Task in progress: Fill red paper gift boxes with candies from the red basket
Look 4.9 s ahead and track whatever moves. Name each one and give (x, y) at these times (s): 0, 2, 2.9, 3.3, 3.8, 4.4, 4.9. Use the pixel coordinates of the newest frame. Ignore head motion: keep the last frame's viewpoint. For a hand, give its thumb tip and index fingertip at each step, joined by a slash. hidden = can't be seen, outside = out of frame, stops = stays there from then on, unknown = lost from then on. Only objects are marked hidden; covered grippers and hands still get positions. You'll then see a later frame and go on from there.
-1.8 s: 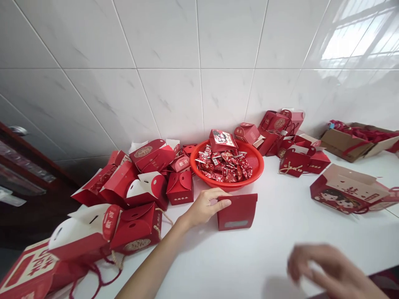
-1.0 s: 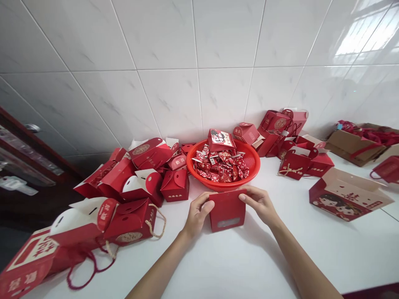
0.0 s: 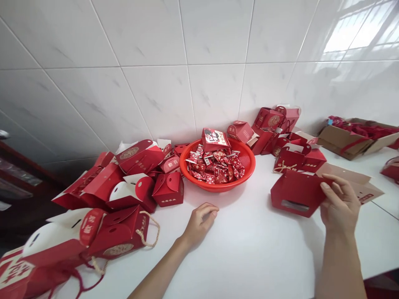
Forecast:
red gift box with window: (298, 194) (293, 205) stops
red gift box with rope handle and white lining: (291, 159) (283, 164) (201, 220) (200, 215) (199, 217) (199, 221) (200, 220)
left hand: (217, 211)/(221, 215) (219, 214)/(223, 222) (198, 206)/(201, 196) (181, 203)/(195, 197) (183, 208)/(198, 200) (180, 220)/(200, 202) (177, 218)/(196, 199)
right hand: (319, 182)/(323, 177) (288, 155)/(291, 157) (201, 236)/(193, 238) (222, 230)/(214, 228) (212, 210)/(208, 217) (211, 211)/(216, 210) (217, 212)/(224, 211)

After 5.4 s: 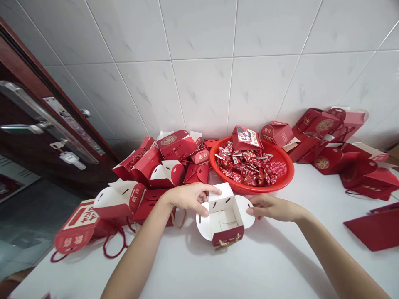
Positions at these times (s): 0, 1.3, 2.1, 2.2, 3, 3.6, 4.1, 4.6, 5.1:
red gift box with rope handle and white lining: (225, 218) (209, 227) (232, 223) (232, 225) (232, 217) (233, 219) (233, 227) stops
left hand: (208, 219)/(221, 194) (206, 203)/(215, 196) (225, 199)/(236, 201) (226, 200)/(236, 202) (230, 190)/(234, 189) (228, 181)/(230, 181) (235, 208)/(244, 205) stops
right hand: (245, 213)/(248, 220) (256, 224)/(238, 212) (256, 209)/(235, 208) (253, 208)/(236, 211) (248, 200)/(251, 214) (260, 169)/(262, 176) (247, 180)/(260, 191) (240, 182)/(228, 164) (242, 164)/(230, 162)

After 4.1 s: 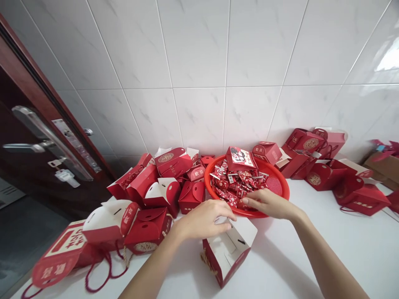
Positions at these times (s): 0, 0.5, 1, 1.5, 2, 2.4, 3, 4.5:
left hand: (230, 229)/(239, 225) (230, 228)/(238, 225) (230, 228)/(238, 225) (233, 225)/(239, 223) (230, 208)/(235, 207) (228, 208)/(234, 206) stops
right hand: (242, 198)/(255, 210) (236, 200)/(224, 180) (238, 181)/(226, 179) (231, 182)/(234, 186) (251, 196)/(247, 193) (248, 188)/(247, 191) (248, 180)/(246, 184) (237, 189)/(239, 189)

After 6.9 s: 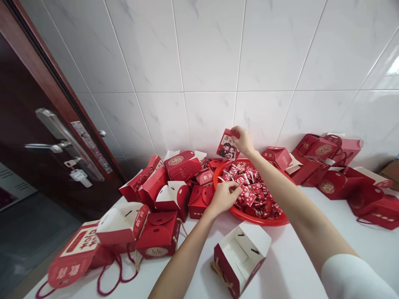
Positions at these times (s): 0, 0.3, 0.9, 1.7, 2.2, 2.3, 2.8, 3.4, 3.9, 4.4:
small red box with cartoon couple: (229, 145) (217, 151) (219, 148) stops
lollipop in red white-dotted wrapper: (247, 196) (247, 196) (242, 182) (245, 184) (245, 182) (246, 182) (246, 184) (245, 184) (246, 196) (246, 202)
left hand: (241, 189)/(242, 194) (240, 189)/(242, 195) (237, 179)/(235, 184) (240, 182)/(237, 186) (242, 182)/(238, 185) (243, 182)/(238, 186) (243, 182)/(237, 186) (242, 182)/(237, 187) (242, 189)/(242, 192) (242, 185)/(242, 186)
right hand: (234, 137)/(228, 132) (218, 142)/(213, 136) (253, 183)/(254, 183) (260, 184)/(253, 176) (271, 169)/(263, 162) (271, 172)/(264, 163) (272, 171)/(272, 167) (296, 158)/(294, 180) (278, 163)/(271, 157) (252, 177)/(240, 181)

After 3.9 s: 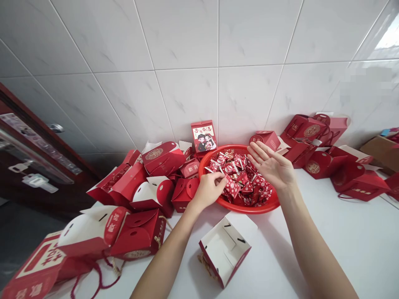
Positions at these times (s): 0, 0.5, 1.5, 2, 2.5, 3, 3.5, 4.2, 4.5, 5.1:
red candy with gold print: hidden hidden hidden hidden hidden (232, 173) (222, 168) (226, 171) stops
left hand: (228, 179)/(228, 183) (225, 177)/(226, 177) (224, 178)/(219, 188) (224, 179)/(221, 189) (224, 179)/(223, 188) (231, 181)/(227, 174) (224, 170)/(221, 172) (220, 171)/(223, 168) (220, 171)/(222, 164) (225, 174)/(225, 164)
right hand: (264, 149)/(257, 143) (234, 168)/(222, 172) (230, 172)/(234, 170) (229, 178)/(227, 170) (239, 170)/(234, 163) (234, 171)/(232, 161) (233, 170)/(232, 164) (241, 161)/(241, 164) (241, 180)/(237, 175) (233, 173)/(240, 179)

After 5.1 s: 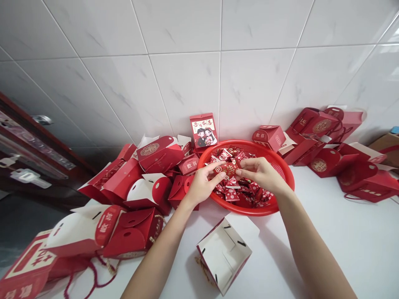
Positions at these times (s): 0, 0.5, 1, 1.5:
red candy packet with white dots: hidden hidden (244, 181) (233, 172)
left hand: (226, 172)/(227, 161) (220, 167)/(219, 159) (222, 172)/(231, 167) (224, 170)/(223, 184)
right hand: (235, 172)/(242, 178) (234, 198)/(224, 195) (250, 176)/(242, 175) (242, 173)/(240, 164)

